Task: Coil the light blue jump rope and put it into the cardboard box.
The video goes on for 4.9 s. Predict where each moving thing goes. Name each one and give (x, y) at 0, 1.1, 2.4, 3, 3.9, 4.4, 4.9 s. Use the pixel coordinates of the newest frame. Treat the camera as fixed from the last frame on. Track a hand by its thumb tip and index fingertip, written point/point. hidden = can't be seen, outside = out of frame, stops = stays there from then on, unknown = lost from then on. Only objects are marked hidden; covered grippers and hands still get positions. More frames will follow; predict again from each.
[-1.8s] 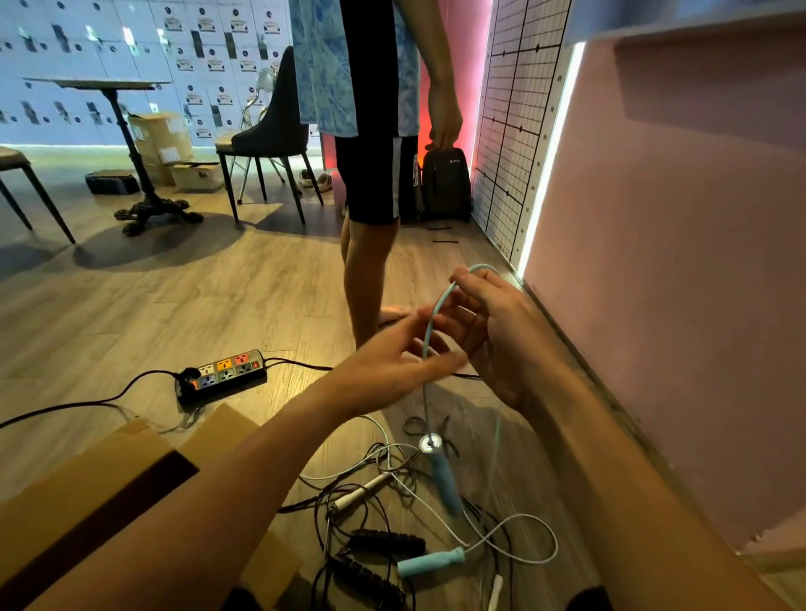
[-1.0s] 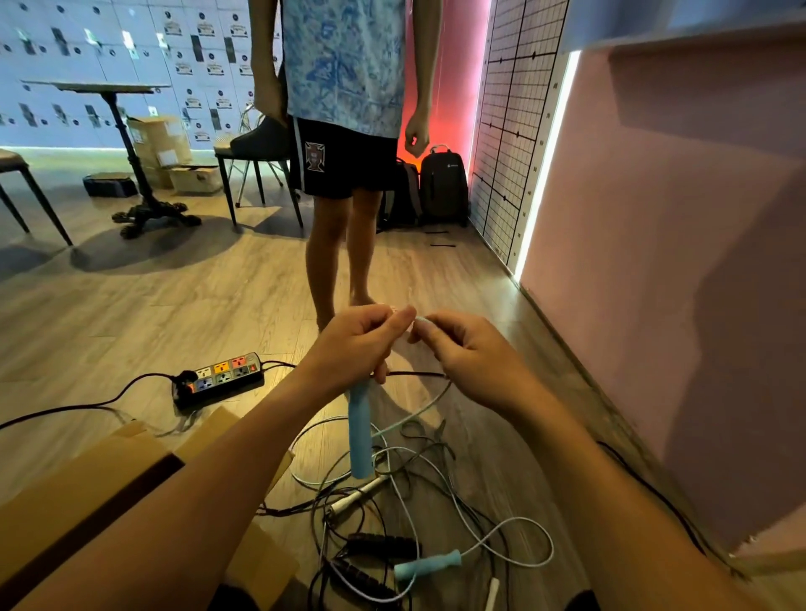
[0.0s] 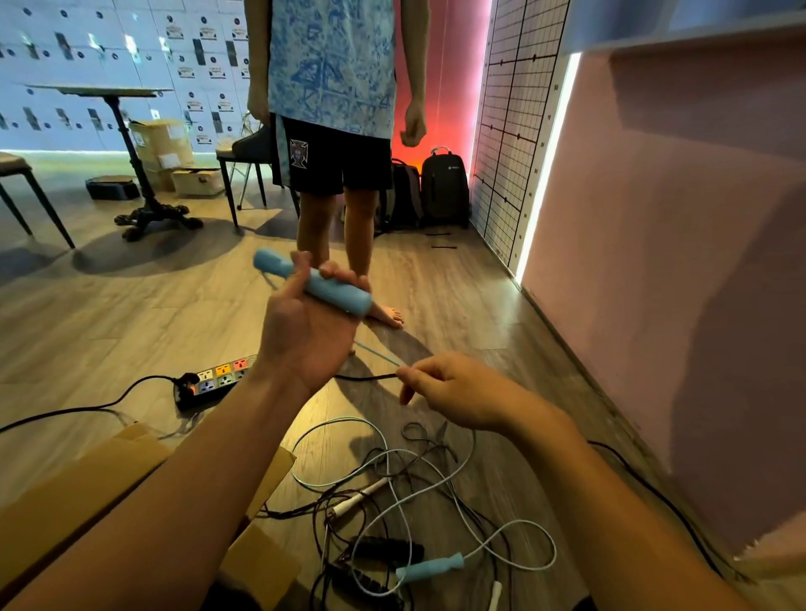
light blue jump rope: (330, 292) (349, 311) (393, 354) (289, 308) (387, 337) (287, 303) (394, 370)
left hand: (307, 253)/(322, 260) (329, 257)/(352, 266) (409, 304)/(409, 354) (250, 264)/(272, 274) (381, 282)/(396, 318) (256, 268)/(268, 259) (412, 324)/(426, 378)
right hand: (398, 365)/(396, 399) (423, 328)/(423, 357) (449, 303)/(479, 337) (431, 337)/(442, 377) (459, 301)/(454, 331) (425, 341)/(454, 368) (452, 304)/(445, 310)

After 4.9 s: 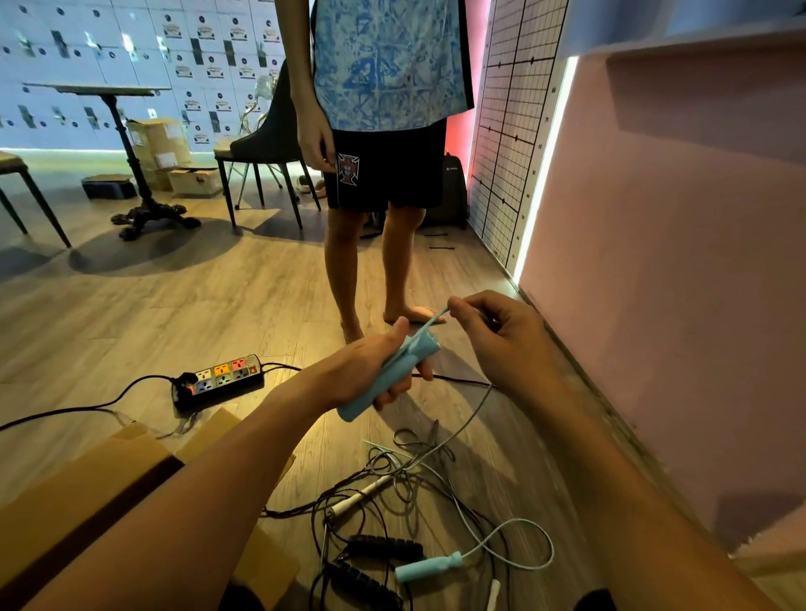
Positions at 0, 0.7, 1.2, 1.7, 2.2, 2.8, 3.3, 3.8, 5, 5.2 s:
light blue jump rope: (395, 369) (329, 298) (359, 323) (402, 359) (312, 295) (386, 385) (356, 305) (300, 301) (354, 308) (324, 288)
left hand: (413, 323)/(427, 377) (299, 270)/(321, 261) (374, 300)/(389, 315) (418, 300)/(427, 358) (280, 268)/(296, 268) (409, 344)/(410, 379) (346, 262)/(361, 277) (290, 267)/(309, 269) (321, 259)/(356, 273) (278, 256)/(311, 259)
right hand: (453, 303)/(446, 309) (431, 350)/(454, 401) (416, 341)/(403, 341) (452, 307)/(471, 337) (420, 359)/(435, 388) (428, 338)/(425, 331) (440, 319)/(432, 337) (397, 363)/(392, 378) (435, 337)/(426, 353) (423, 351)/(418, 374)

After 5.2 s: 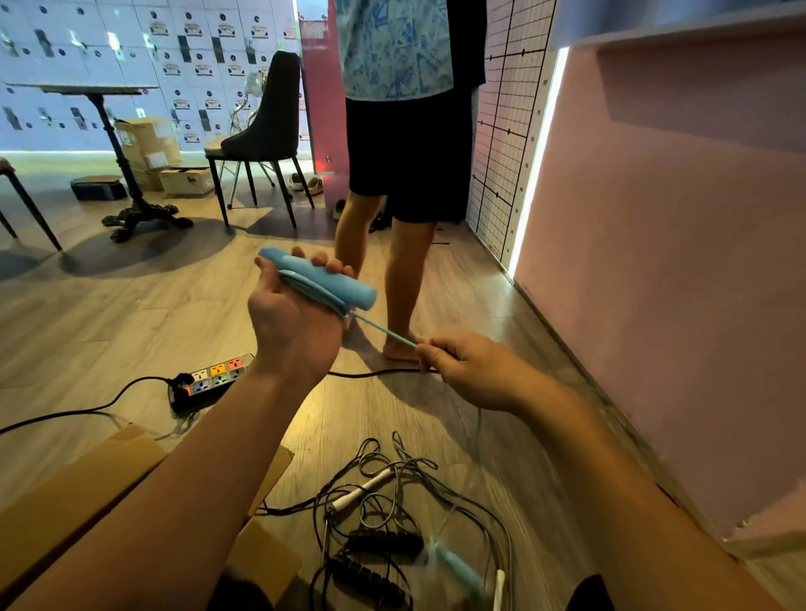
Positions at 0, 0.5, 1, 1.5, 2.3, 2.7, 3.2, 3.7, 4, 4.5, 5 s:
light blue jump rope: (317, 283) (338, 300) (401, 374) (308, 288) (394, 379) (367, 306) (301, 280) (402, 366) (368, 335) (351, 328) (365, 315)
left hand: (270, 252)/(303, 254) (353, 280)/(363, 295) (420, 308)/(432, 375) (263, 266)/(295, 257) (427, 323)/(424, 378) (343, 242)/(382, 277) (338, 277)/(348, 291) (421, 309)/(428, 370) (361, 263)/(383, 319) (335, 266)/(333, 284) (352, 272)/(347, 298)
right hand: (418, 344)/(414, 367) (409, 326)/(401, 339) (437, 304)/(444, 320) (416, 333)/(427, 366) (436, 319)/(443, 327) (447, 303)/(458, 346) (410, 342)/(422, 368) (461, 292)/(464, 317) (422, 337)/(423, 335) (409, 399)/(376, 365) (425, 295)/(400, 337)

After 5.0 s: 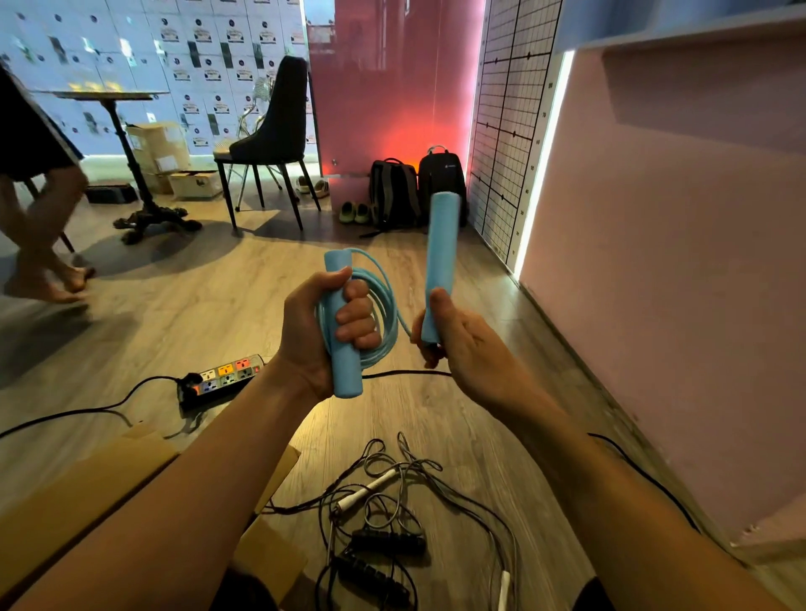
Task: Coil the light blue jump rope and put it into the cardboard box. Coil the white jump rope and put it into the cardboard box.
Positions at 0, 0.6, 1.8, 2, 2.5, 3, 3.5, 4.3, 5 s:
light blue jump rope: (371, 315) (369, 314) (160, 461) (146, 517) (137, 606) (146, 610) (142, 598) (152, 583) (152, 583)
white-handled jump rope with grey cord: (373, 486) (373, 486) (373, 486) (373, 486) (373, 486) (373, 486) (373, 486) (388, 485) (430, 480)
left hand: (359, 274)/(354, 299) (378, 291)/(379, 318) (148, 452)/(137, 467) (140, 511)/(123, 534) (131, 600)/outside (148, 585)/outside outside (327, 480)/(322, 479) (417, 471)/(414, 478)
right hand: (430, 296)/(406, 337) (389, 298)/(379, 324) (146, 455)/(146, 447) (137, 511)/(151, 505) (132, 592)/(149, 579) (153, 589)/(173, 577) (175, 561)/(189, 556) (333, 459)/(342, 461) (444, 477)/(438, 462)

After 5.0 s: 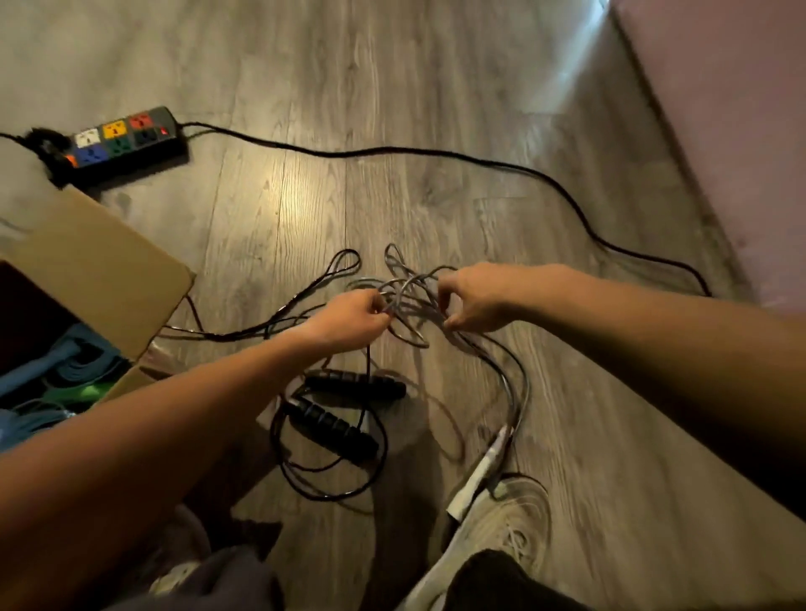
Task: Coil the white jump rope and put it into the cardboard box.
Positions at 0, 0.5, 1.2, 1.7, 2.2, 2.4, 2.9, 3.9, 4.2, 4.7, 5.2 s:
white-handled jump rope with grey cord: (422, 309) (411, 111) outside outside outside outside (343, 72) (352, 96) outside outside outside

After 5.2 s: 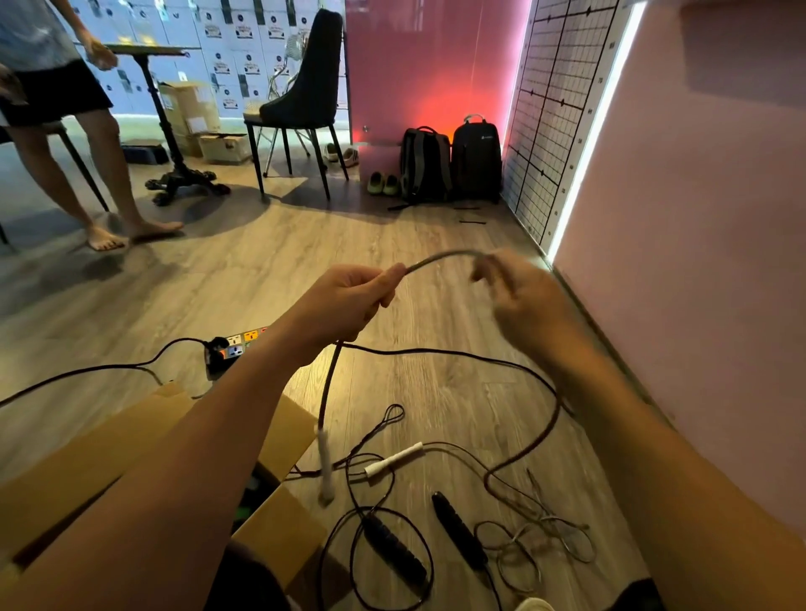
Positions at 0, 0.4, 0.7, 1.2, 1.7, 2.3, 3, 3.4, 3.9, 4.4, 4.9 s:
white-handled jump rope with grey cord: (441, 256) (419, 292) (392, 271) (334, 275) (348, 329) (408, 287) (278, 289) (330, 275) (434, 295) (423, 297) (293, 272)
left hand: (397, 263)/(384, 306) (410, 265)/(392, 310) (408, 299)/(402, 332) (247, 220)/(261, 225) (350, 255)/(362, 272) (416, 244)/(418, 271) (237, 232)/(252, 244) (347, 245)/(346, 258) (458, 295)/(429, 342) (432, 252)/(425, 293) (222, 242)/(246, 249)
right hand: (513, 254)/(496, 264) (427, 295)/(426, 288) (479, 254)/(470, 258) (427, 331)/(427, 354) (450, 296)/(459, 305) (487, 264)/(494, 292) (440, 344)/(445, 369) (455, 293)/(450, 291) (505, 249)/(506, 252) (491, 258)/(488, 293) (423, 363)/(433, 391)

